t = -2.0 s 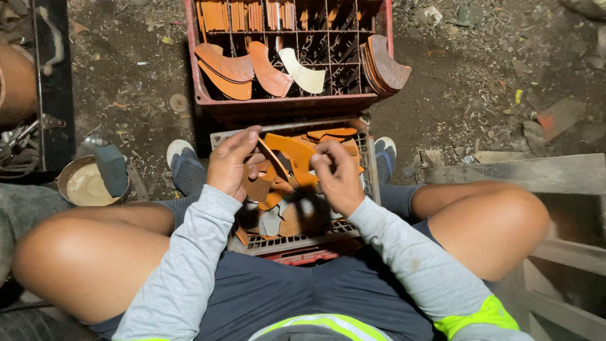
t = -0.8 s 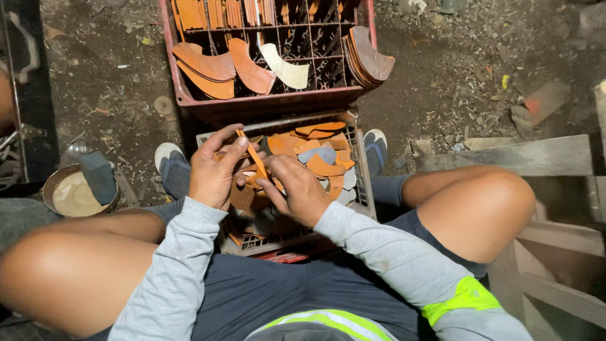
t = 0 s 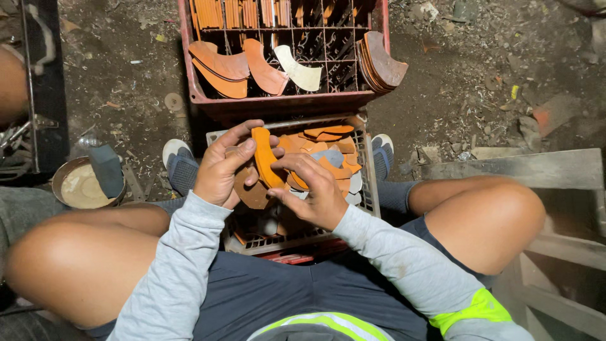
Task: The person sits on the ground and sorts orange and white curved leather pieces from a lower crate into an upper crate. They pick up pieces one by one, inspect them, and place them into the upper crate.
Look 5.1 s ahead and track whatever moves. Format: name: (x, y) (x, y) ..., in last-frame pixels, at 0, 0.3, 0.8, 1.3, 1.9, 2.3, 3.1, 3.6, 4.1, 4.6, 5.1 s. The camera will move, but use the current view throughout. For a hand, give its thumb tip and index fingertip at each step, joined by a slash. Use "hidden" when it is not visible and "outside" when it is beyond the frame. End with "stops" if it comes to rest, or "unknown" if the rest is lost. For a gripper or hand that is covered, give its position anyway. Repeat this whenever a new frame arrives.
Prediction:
small bunch of curved orange pieces: (266, 158) (266, 158) (269, 155) (277, 159) (389, 52) (380, 54) (384, 66) (306, 160) (296, 162) (276, 149) (339, 14)
thick stack of curved orange-brown pieces: (380, 64) (380, 64) (380, 64) (380, 64) (380, 64) (373, 61) (377, 67) (300, 166) (289, 168) (270, 154) (330, 16)
wide dark brown curved piece: (251, 190) (252, 189) (253, 192) (262, 193) (260, 203) hidden hidden (283, 202) (273, 199) (265, 186) (258, 195)
left hand: (250, 142)/(261, 124) (243, 136)/(254, 119) (251, 140)/(255, 123) (259, 148)/(262, 131) (275, 156)/(280, 146) (281, 159)/(286, 156) (291, 161)/(294, 155) (288, 151)/(293, 140) (273, 146)/(278, 138) (247, 133)/(253, 126) (252, 134)/(260, 123)
right hand: (272, 195)/(277, 166) (275, 195)/(287, 160) (277, 188)/(278, 168) (290, 178)/(287, 167) (388, 78)/(399, 64) (366, 91)/(395, 49) (368, 102)/(383, 79) (301, 195)/(298, 184) (290, 196)/(297, 143) (283, 179)/(285, 135) (338, 31)/outside

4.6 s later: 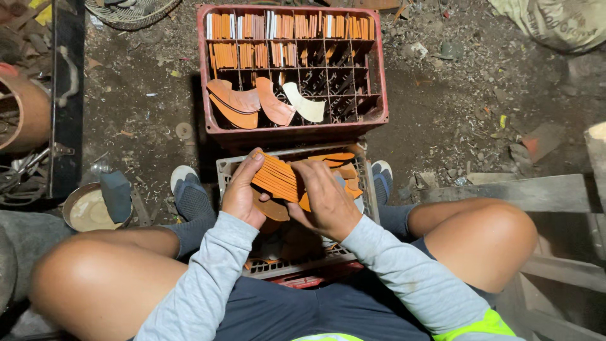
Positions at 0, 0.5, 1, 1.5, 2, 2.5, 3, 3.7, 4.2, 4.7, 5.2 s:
small bunch of curved orange pieces: (284, 173) (340, 54) hidden hidden hidden hidden hidden hidden hidden hidden hidden
thick stack of curved orange-brown pieces: (280, 179) (334, 58) (315, 49) (309, 50) (312, 49) (314, 53) stops
wide dark brown curved piece: (272, 208) (266, 216) (261, 219) (260, 222) hidden hidden hidden hidden hidden hidden hidden
left hand: (256, 158)/(261, 152) (262, 160)/(268, 149) (272, 167)/(279, 159) (280, 177)/(283, 167) (288, 130)/(282, 119) (265, 148)/(267, 141) (235, 153)/(240, 145) (253, 193)/(253, 188) (258, 243)/(257, 243) (256, 249)/(250, 233) (241, 198)/(242, 195)
right hand: (291, 202)/(294, 161) (339, 68)/(364, 41) (317, 38)/(340, 24) (308, 27)/(337, 9) (310, 46)/(336, 30) (301, 53)/(316, 27) (339, 76)/(341, 58) (311, 231)/(304, 222) (328, 199)/(321, 176) (267, 248)/(268, 243) (289, 229)/(291, 223)

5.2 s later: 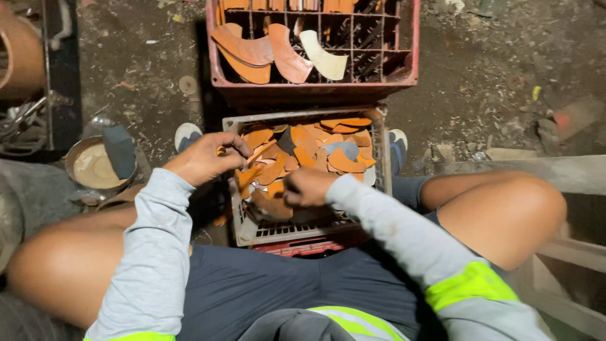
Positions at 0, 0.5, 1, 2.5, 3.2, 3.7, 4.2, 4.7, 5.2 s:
wide dark brown curved piece: hidden (277, 195) hidden hidden hidden hidden (296, 193) (289, 183) (286, 181)
thin stack of reddish-brown curved pieces: (260, 153) (312, 152) (320, 141) (306, 140) (317, 156) (312, 151) (316, 148) (308, 146) (300, 153)
left hand: (241, 164)/(242, 160) (294, 161)/(306, 145) (305, 153)/(309, 147) (299, 149)/(292, 143) (309, 156)/(300, 146) (307, 156)/(307, 153) (302, 143)/(305, 141) (291, 131)/(305, 122) (288, 128)/(293, 121)
right hand: (291, 199)/(293, 193) (329, 160)/(333, 167) (321, 162)/(322, 157) (352, 140)/(348, 140) (335, 147)/(333, 137) (326, 147)/(328, 140) (321, 153)/(334, 137) (315, 174)/(321, 153) (310, 182)/(313, 162)

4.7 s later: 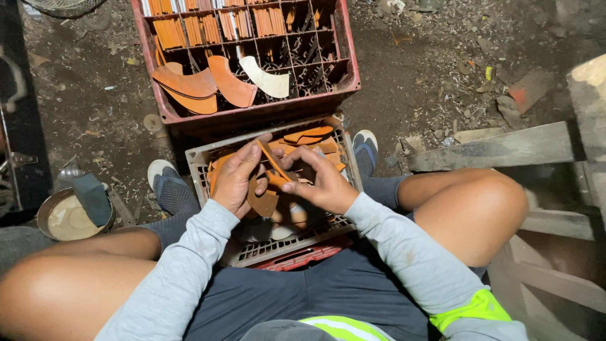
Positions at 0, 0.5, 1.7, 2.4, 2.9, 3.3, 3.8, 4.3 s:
thin stack of reddish-brown curved pieces: (274, 161) (268, 168) (332, 77) stops
bunch of orange and black curved pieces: hidden hidden hidden hidden hidden hidden (283, 186) (258, 171)
left hand: (256, 149)/(270, 138) (254, 146)/(259, 139) (268, 171)/(269, 168) (285, 215)/(282, 212) (260, 192)/(259, 181) (281, 207)/(281, 201) (284, 178)/(281, 178) (253, 167)/(254, 167)
right hand: (283, 188)/(287, 166) (281, 195)/(283, 176) (337, 114)/(342, 107) (339, 229)/(339, 219) (330, 228)/(328, 217) (336, 186)/(333, 174) (298, 173)/(300, 181) (294, 223)/(296, 219)

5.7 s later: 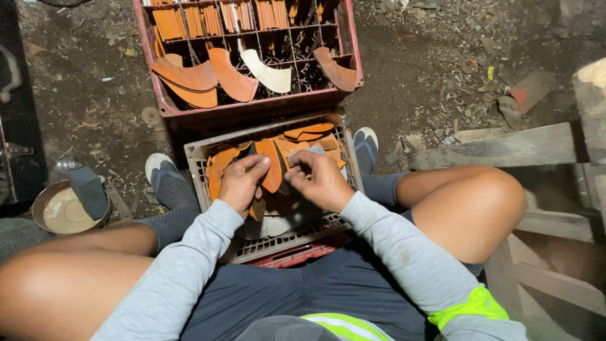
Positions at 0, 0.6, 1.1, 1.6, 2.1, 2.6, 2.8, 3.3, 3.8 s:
wide dark brown curved piece: (256, 207) (262, 207) (255, 196) (253, 199) (249, 203) (162, 176) (172, 182) hidden hidden
bunch of orange and black curved pieces: (272, 165) (275, 163) (264, 164) (264, 168) (260, 165) (163, 130) (181, 137) (222, 178) (239, 180)
left hand: (267, 161)/(269, 159) (272, 161)/(273, 157) (247, 145)/(257, 132) (246, 145)/(257, 135) (252, 147)/(256, 133) (131, 113)/(133, 92) (156, 117)/(162, 99) (223, 159)/(231, 146) (243, 164)/(248, 151)
right hand: (292, 176)/(292, 167) (282, 172)/(289, 166) (274, 190)/(280, 172) (271, 194)/(278, 177) (273, 189)/(276, 177) (296, 175)/(296, 168) (278, 193)/(268, 185) (264, 198)/(257, 195) (288, 172)/(278, 162)

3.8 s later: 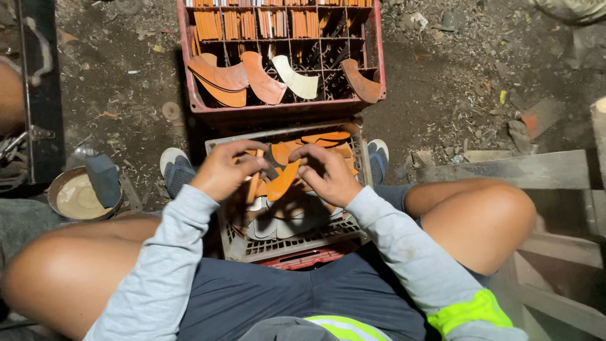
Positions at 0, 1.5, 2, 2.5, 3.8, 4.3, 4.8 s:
wide dark brown curved piece: hidden (255, 199) (253, 203) (249, 197) (250, 199) (255, 199) (271, 197)
bunch of orange and black curved pieces: (255, 177) (273, 166) (277, 164) (267, 162) (268, 172) (274, 173) (284, 172)
curved orange leather piece: (283, 181) (288, 155) (282, 158) (296, 145) hidden hidden hidden
left hand: (261, 161)/(266, 149) (262, 142)/(270, 128) (262, 148)/(269, 134) (258, 140)/(261, 128) (257, 145)/(261, 140) (265, 147)/(265, 148) (267, 145)/(270, 148)
right hand: (304, 172)/(295, 162) (301, 172)/(298, 160) (292, 186)/(294, 168) (308, 170)/(308, 156) (290, 165)/(302, 155) (309, 152)/(312, 150) (307, 170)/(305, 167)

